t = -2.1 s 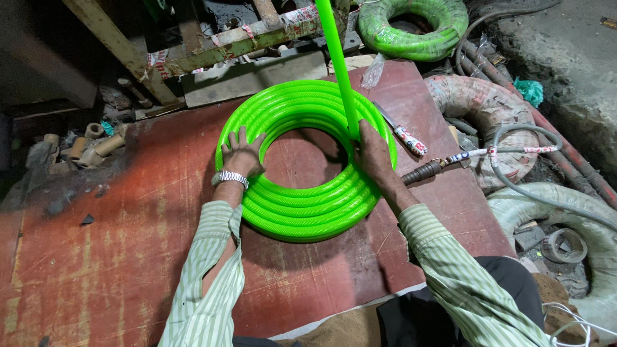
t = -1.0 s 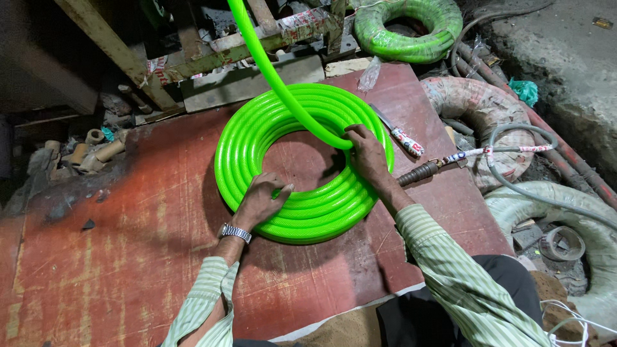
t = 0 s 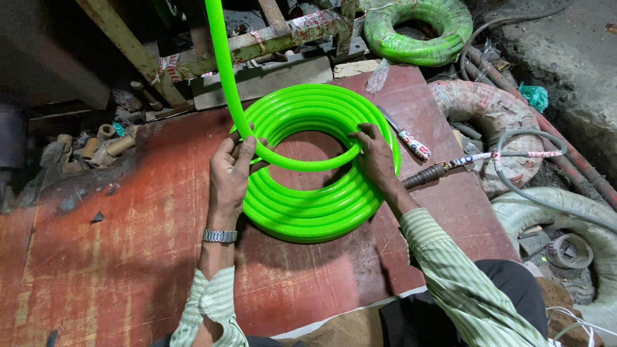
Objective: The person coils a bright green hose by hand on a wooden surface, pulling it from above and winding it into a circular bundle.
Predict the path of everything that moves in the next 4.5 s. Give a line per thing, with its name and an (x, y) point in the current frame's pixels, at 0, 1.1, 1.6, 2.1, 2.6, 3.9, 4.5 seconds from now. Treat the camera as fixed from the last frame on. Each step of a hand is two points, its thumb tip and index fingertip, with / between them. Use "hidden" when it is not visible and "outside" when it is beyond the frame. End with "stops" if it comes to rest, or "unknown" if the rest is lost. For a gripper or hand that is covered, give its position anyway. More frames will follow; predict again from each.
bright green hose coil: (310, 126) (303, 128) (303, 127) (303, 127) (300, 128) (290, 126) (292, 127)
left hand: (252, 139)/(250, 129) (250, 155)/(255, 152) (260, 167)/(242, 155) (258, 174)/(229, 147) (257, 170)/(235, 148) (257, 169)/(238, 146) (260, 169)/(254, 154)
right hand: (366, 150)/(350, 136) (366, 138)/(353, 132) (354, 142)/(353, 135) (353, 142)/(352, 134) (353, 141)/(350, 135) outside (327, 6)/outside

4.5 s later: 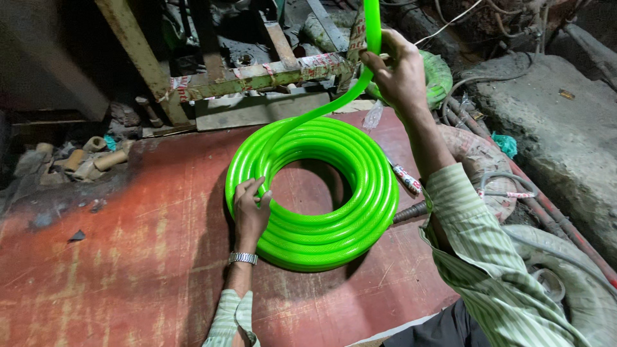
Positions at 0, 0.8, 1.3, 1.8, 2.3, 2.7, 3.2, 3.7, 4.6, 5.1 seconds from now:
bright green hose coil: (310, 154) (309, 156) (312, 156) (314, 156) (317, 156) (318, 156) (322, 155) (327, 154) (326, 157) (326, 161)
left hand: (268, 193)/(263, 178) (269, 193)/(265, 178) (269, 192)/(267, 177) (269, 192)/(266, 177) (271, 193)/(267, 177) (270, 193)/(268, 177) (272, 197)/(269, 184) (356, 83)/(323, 71) (304, 127)/(293, 109) (315, 150)/(290, 137)
right hand: (362, 54)/(365, 37) (355, 96)/(369, 79) (354, 117)/(364, 101) (359, 134)/(366, 120) (360, 151)/(369, 139) (362, 165)/(374, 150) (373, 192)/(379, 163) (372, 199)/(373, 172) (372, 199)/(362, 176) (372, 199)/(358, 178)

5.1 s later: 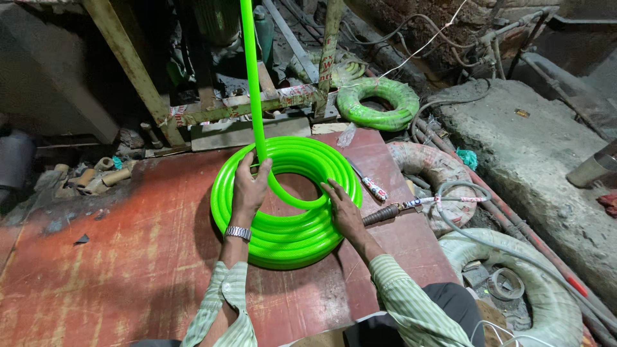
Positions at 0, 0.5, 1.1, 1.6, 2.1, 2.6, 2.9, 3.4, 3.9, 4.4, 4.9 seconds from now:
bright green hose coil: (288, 169) (287, 167) (286, 162) (284, 161) (281, 163) (282, 165) (283, 165) (286, 166) (284, 166) (260, 162) (268, 165)
left hand: (271, 156)/(256, 148) (259, 178)/(252, 168) (248, 196)/(249, 185) (249, 197)/(246, 185) (234, 185)/(243, 187) (237, 189)/(236, 184) (236, 193)/(229, 184) (234, 195)/(213, 181) (235, 199)/(218, 175) (239, 193)/(239, 169) (235, 198)/(224, 174)
right hand: (334, 203)/(320, 185) (335, 205)/(320, 187) (338, 211)/(320, 186) (335, 206)/(318, 184) (321, 194)/(335, 178) (335, 193)/(339, 180) (331, 194)/(339, 182) (323, 205)/(339, 189) (323, 205)/(339, 189) (299, 98)/(291, 100) unknown

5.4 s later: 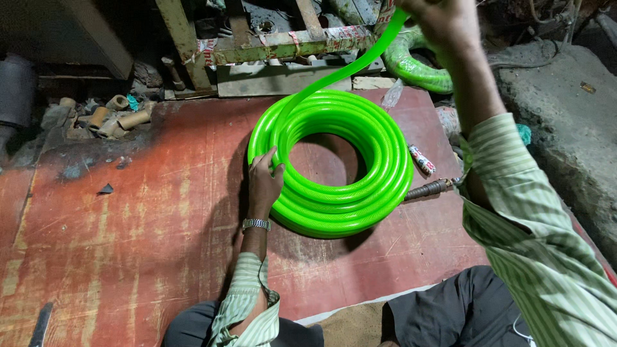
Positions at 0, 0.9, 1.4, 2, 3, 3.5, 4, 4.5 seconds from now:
bright green hose coil: (328, 129) (328, 129) (328, 129) (328, 131) (329, 131) (332, 133) (337, 135) (342, 136)
left hand: (282, 166)/(274, 146) (282, 168)/(276, 151) (283, 168)/(277, 150) (282, 168)/(277, 150) (288, 174)/(277, 152) (303, 181)/(277, 155) (304, 173)/(277, 157) (301, 176)/(280, 158)

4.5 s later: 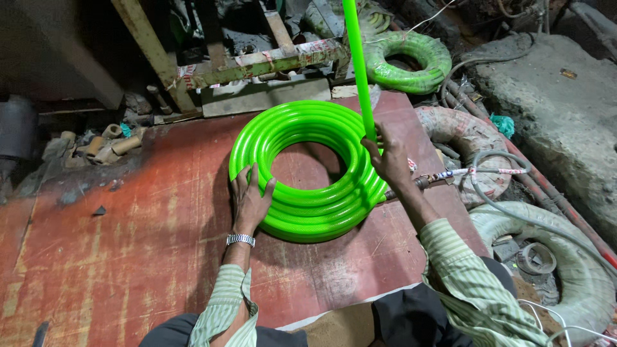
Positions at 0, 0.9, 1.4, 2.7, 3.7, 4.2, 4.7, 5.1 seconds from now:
bright green hose coil: (308, 138) (316, 138) (318, 138) (323, 137) (314, 138) stops
left hand: (274, 179)/(255, 164) (289, 189)/(263, 169) (291, 193)/(268, 176) (286, 128)/(285, 119) (277, 172)/(279, 161) (267, 171)/(274, 176) (258, 172)/(253, 174) (258, 178)/(239, 168)
right hand: (361, 140)/(370, 120) (375, 179)/(375, 155) (370, 188)/(367, 168) (369, 194)/(360, 175) (370, 195)/(360, 182) (365, 193)/(358, 181) (361, 193)/(361, 182) (355, 196)/(359, 184)

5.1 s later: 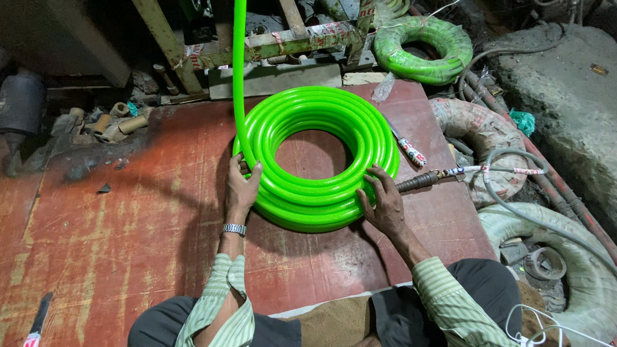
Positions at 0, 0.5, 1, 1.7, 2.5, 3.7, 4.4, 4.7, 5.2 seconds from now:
left hand: (260, 165)/(242, 154) (259, 168)/(234, 142) (256, 159)/(233, 142) (258, 158)/(261, 131) (253, 160)/(236, 139) (254, 159)/(248, 148) stops
right hand: (358, 188)/(363, 176) (336, 209)/(332, 196) (335, 207)/(331, 195) (303, 100)/(305, 107) outside (337, 64)/(339, 48) (351, 80)/(353, 65) (355, 88)/(356, 72) (382, 31)/(399, 10)

